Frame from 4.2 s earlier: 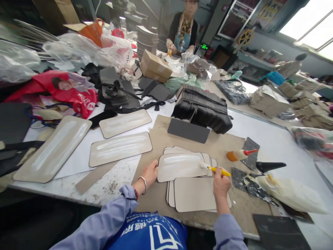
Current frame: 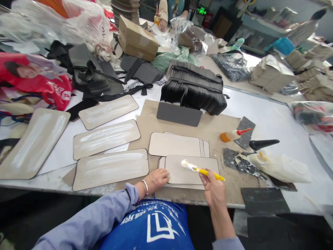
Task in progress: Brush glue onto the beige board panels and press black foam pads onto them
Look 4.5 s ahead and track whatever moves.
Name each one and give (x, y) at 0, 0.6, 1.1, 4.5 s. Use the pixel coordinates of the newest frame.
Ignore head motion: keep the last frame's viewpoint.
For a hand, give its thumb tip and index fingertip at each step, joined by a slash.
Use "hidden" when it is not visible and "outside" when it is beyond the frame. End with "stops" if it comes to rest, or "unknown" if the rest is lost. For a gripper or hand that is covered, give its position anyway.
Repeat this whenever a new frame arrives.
yellow-handled glue brush: (203, 172) (238, 185) (175, 194) (205, 145)
beige board panel: (190, 171) (191, 174) (191, 174) (179, 122)
left hand: (168, 181)/(170, 180) (166, 185)/(168, 183) (165, 167)/(165, 164) (153, 144)/(154, 141)
right hand: (210, 171)/(208, 171) (242, 184)/(240, 185) (173, 195)/(172, 188) (208, 142)/(206, 144)

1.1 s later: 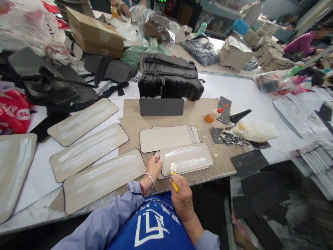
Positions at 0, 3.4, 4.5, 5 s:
yellow-handled glue brush: (174, 181) (193, 130) (179, 148) (257, 139)
beige board panel: (186, 159) (163, 114) stops
left hand: (161, 160)/(160, 158) (143, 142)/(143, 139) unknown
right hand: (173, 182)/(170, 176) (194, 126)/(193, 128) (181, 147)/(180, 146) (262, 136)/(255, 138)

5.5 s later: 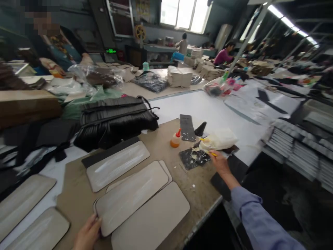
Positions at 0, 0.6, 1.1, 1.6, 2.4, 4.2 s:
yellow-handled glue brush: (210, 153) (145, 208) (125, 213) (120, 194) (160, 175) (143, 185)
beige board panel: (133, 197) (143, 187) (146, 186) (148, 185) (145, 188) (139, 190)
left hand: (103, 214)/(102, 210) (106, 220)/(110, 213) (108, 220)/(110, 219) (111, 218)/(109, 220) stops
right hand: (212, 153)/(210, 153) (146, 211)/(140, 206) (126, 214)/(124, 209) (120, 190)/(126, 187) (156, 174)/(160, 172) (145, 181)/(147, 179)

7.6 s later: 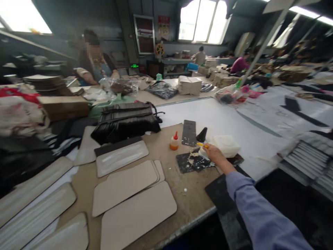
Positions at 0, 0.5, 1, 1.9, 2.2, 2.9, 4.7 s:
yellow-handled glue brush: (203, 146) (202, 160) (200, 178) (134, 172) (162, 161) (106, 204) (161, 162)
beige board panel: (125, 186) (125, 186) (124, 185) (131, 182) (134, 181) stops

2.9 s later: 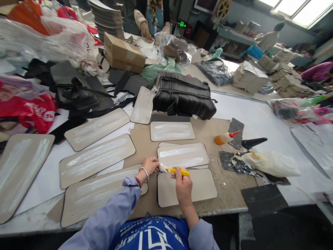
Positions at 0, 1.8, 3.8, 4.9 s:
yellow-handled glue brush: (174, 171) (218, 154) hidden (184, 168)
beige board panel: (183, 156) (182, 157) outside outside
right hand: (176, 170)/(174, 168) (221, 151)/(217, 153) unknown

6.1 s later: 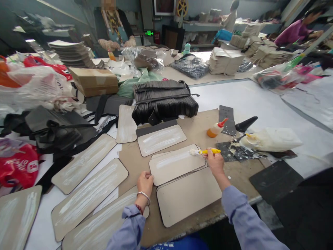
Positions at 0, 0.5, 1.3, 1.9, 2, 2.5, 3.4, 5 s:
yellow-handled glue brush: (205, 152) (171, 175) (178, 179) (163, 171) (161, 164) (207, 150) (193, 173) (248, 187)
beige board panel: (177, 164) (179, 164) (170, 166) (173, 165) (172, 164) (174, 165) (177, 168) (213, 121)
left hand: (151, 177)/(151, 174) (152, 176)/(151, 175) (152, 176)/(153, 175) (152, 177)/(153, 175) (152, 177)/(153, 175) (152, 176)/(152, 176) (152, 177)/(153, 177) (199, 134)/(198, 134)
right hand: (208, 147)/(207, 149) (175, 171)/(174, 171) (177, 182)/(175, 176) (160, 172)/(160, 170) (163, 162)/(163, 162) (210, 147)/(208, 150) (192, 175)/(189, 169) (260, 187)/(249, 187)

